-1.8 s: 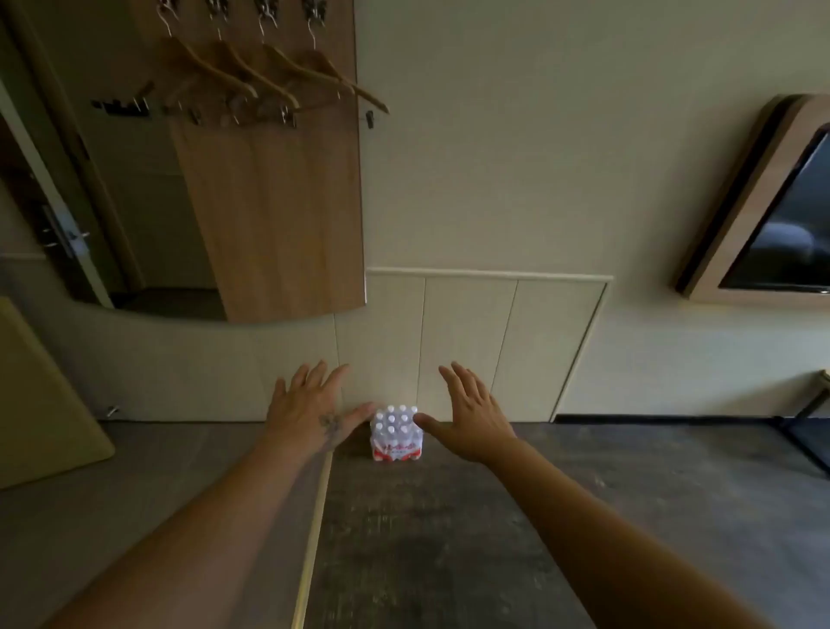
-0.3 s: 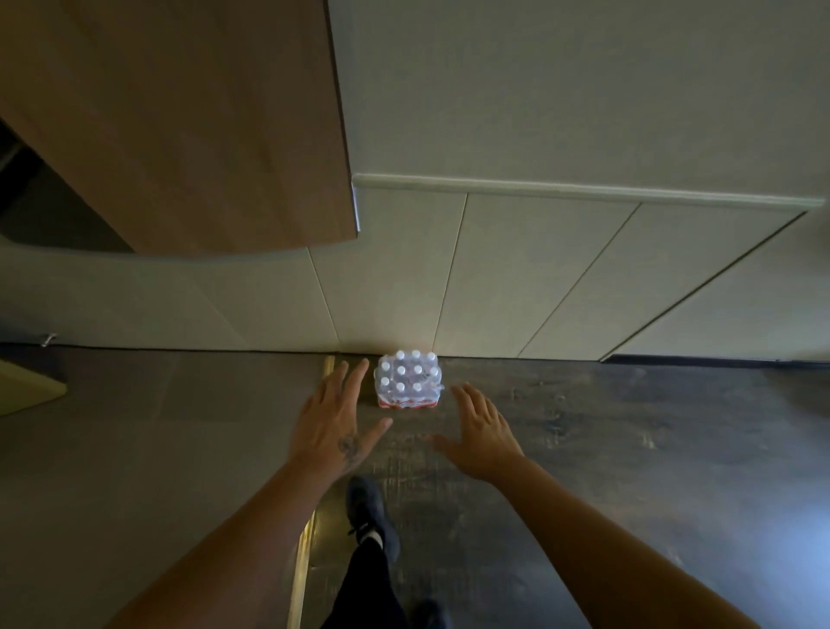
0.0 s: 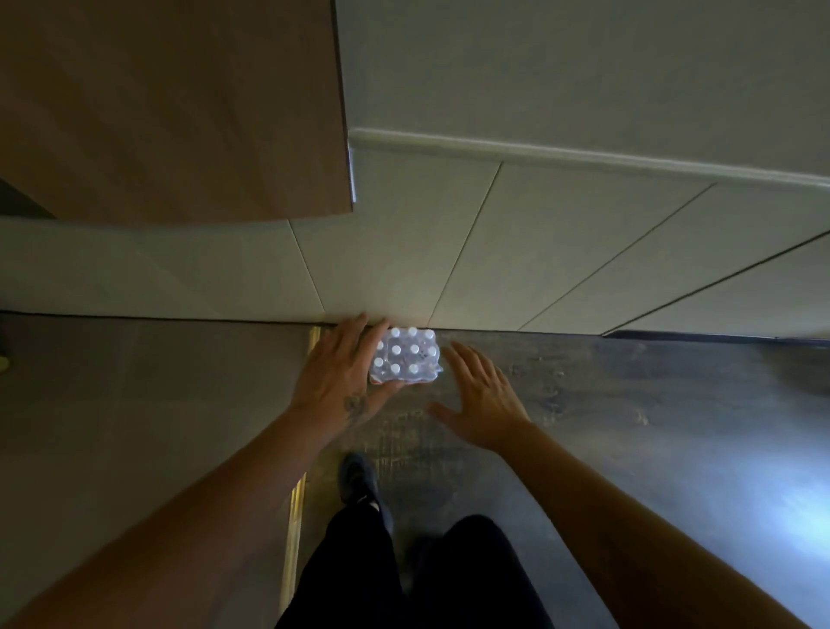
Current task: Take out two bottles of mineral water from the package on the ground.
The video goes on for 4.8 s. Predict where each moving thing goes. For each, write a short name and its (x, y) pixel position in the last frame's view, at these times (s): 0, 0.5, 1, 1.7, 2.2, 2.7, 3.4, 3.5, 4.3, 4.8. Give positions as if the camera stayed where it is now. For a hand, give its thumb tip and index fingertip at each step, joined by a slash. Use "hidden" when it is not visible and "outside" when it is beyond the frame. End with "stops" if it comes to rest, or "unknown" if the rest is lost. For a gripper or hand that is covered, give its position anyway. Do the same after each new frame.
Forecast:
clear water bottle with white cap and red-white label: hidden (397, 345) (397, 345) (393, 343) (397, 326) (394, 327) (393, 325) stops
clear water bottle with white cap and red-white label: hidden hidden hidden hidden (407, 350) (407, 347) (407, 337) (407, 331) (405, 322) (409, 320)
left hand: (405, 379)/(382, 320) (393, 362)/(380, 323) (397, 362)/(387, 331) (399, 357)/(392, 318) (408, 339)/(399, 317) (405, 337)/(396, 319) (403, 335)/(397, 313) (402, 333)/(395, 312) stops
right hand: (426, 403)/(445, 346) (411, 362)/(417, 330) (396, 359)/(394, 340) (393, 344)/(396, 334) (404, 302)/(405, 300) (403, 347)/(406, 339) (414, 325)/(413, 321) (416, 316)/(415, 312) (406, 312)/(409, 302) (402, 334)/(406, 316)

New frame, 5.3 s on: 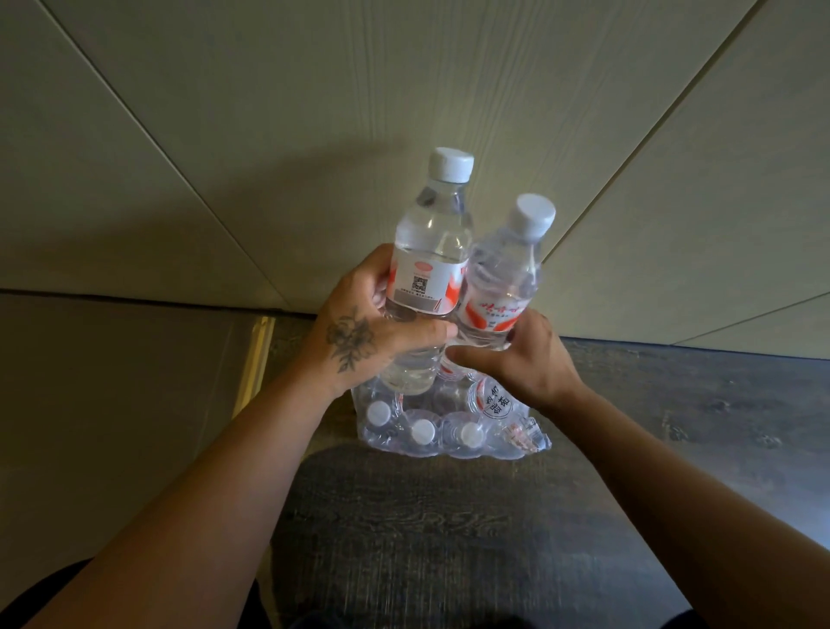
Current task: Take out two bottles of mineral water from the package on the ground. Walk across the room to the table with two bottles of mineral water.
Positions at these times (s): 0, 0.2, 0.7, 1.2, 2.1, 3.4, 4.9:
clear water bottle with white cap and red-white label: (427, 272) (436, 277) (448, 270) (422, 281) hidden hidden hidden
clear water bottle with white cap and red-white label: (498, 288) (522, 275) (522, 298) (543, 276) hidden hidden hidden
left hand: (457, 333)/(436, 273) (467, 329)/(446, 263) (478, 317)/(455, 248) (478, 311)/(425, 244) unknown
right hand: (449, 353)/(463, 315) (477, 356)/(486, 313) (483, 373)/(504, 305) (471, 374)/(499, 301) unknown

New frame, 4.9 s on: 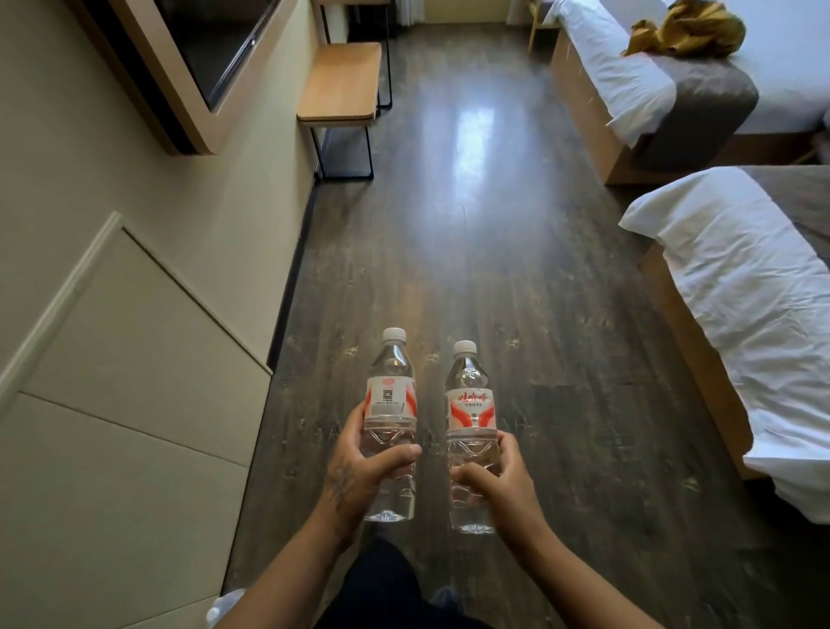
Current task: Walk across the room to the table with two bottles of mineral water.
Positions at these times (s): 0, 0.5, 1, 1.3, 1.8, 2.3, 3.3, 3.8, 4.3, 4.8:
clear water bottle with white cap and red-white label: (390, 424) (394, 281) (389, 178) (398, 133) (406, 73) (405, 34) outside outside outside outside
clear water bottle with white cap and red-white label: (471, 436) (458, 294) (443, 187) (444, 144) (445, 86) (438, 47) outside outside outside outside
left hand: (422, 450)/(395, 402) (416, 290)/(399, 272) (405, 180)/(396, 179) (412, 133)/(401, 136) (421, 70)/(410, 78) (415, 28)/(408, 39) outside outside outside outside
right hand: (451, 474)/(469, 438) (439, 312)/(457, 299) (425, 197)/(443, 196) (430, 149)/(445, 155) (434, 89)/(444, 95) (428, 47)/(438, 57) outside outside outside outside

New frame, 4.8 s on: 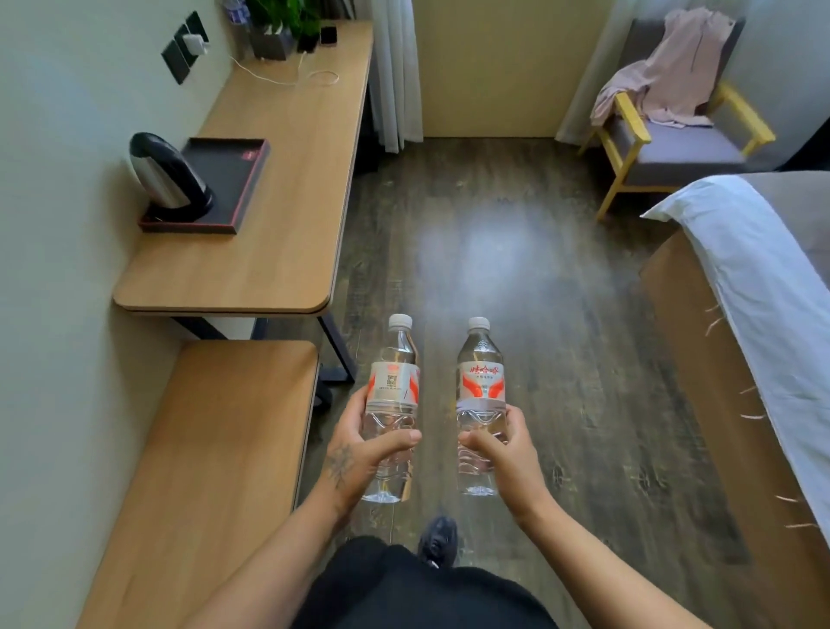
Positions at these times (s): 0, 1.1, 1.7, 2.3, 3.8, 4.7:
clear water bottle with white cap and red-white label: (392, 409) (396, 148) (412, 83) (404, 38) (315, 30) (249, 71)
clear water bottle with white cap and red-white label: (480, 406) (450, 154) (458, 89) (444, 45) (327, 21) (260, 56)
left hand: (421, 440)/(391, 384) (409, 154)/(398, 147) (427, 83)/(411, 87) (415, 36)/(406, 42) (332, 17)/(304, 40) (265, 60)/(244, 75)
right hand: (464, 440)/(478, 409) (436, 161)/(449, 168) (451, 91)/(456, 103) (435, 46)/(443, 57) (340, 14)/(330, 37) (275, 52)/(268, 69)

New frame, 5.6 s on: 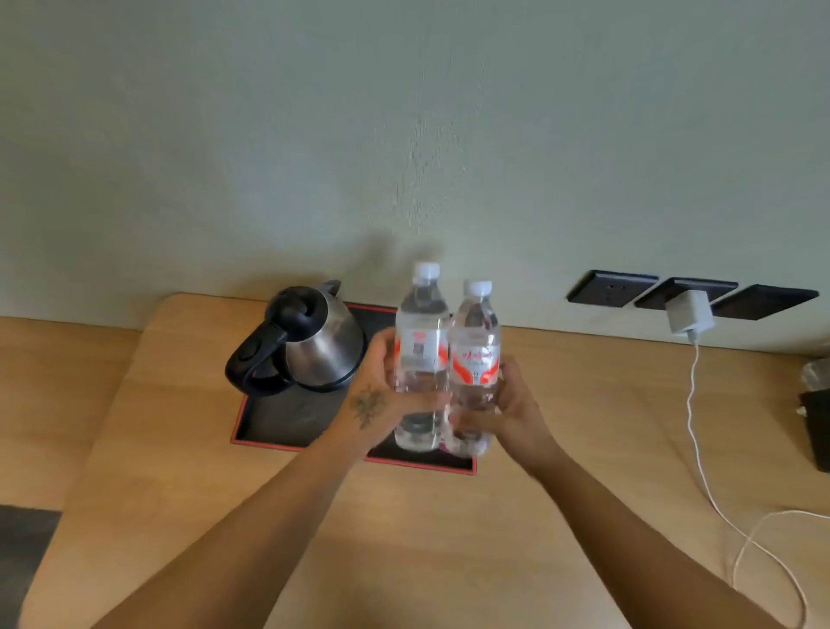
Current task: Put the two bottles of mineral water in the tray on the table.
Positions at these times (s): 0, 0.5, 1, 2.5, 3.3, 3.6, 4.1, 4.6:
clear water bottle with white cap and red-white label: (421, 357) (431, 314) (422, 314) (433, 320) (432, 322) (436, 321) (435, 318) (434, 313)
clear water bottle with white cap and red-white label: (473, 367) (476, 314) (470, 328) (472, 321) stops
left hand: (442, 407)/(417, 341) (443, 351)/(425, 302) (435, 352)/(411, 304) (418, 292)/(447, 276) (437, 296)/(425, 286) (440, 296)/(424, 289) (442, 311)/(437, 295) (443, 307)/(438, 292)
right hand: (456, 424)/(477, 368) (454, 349)/(478, 301) (450, 358)/(471, 306) (473, 305)/(481, 282) (474, 307)/(483, 289) (473, 305)/(483, 289) (471, 322)/(482, 288) (474, 321)/(484, 289)

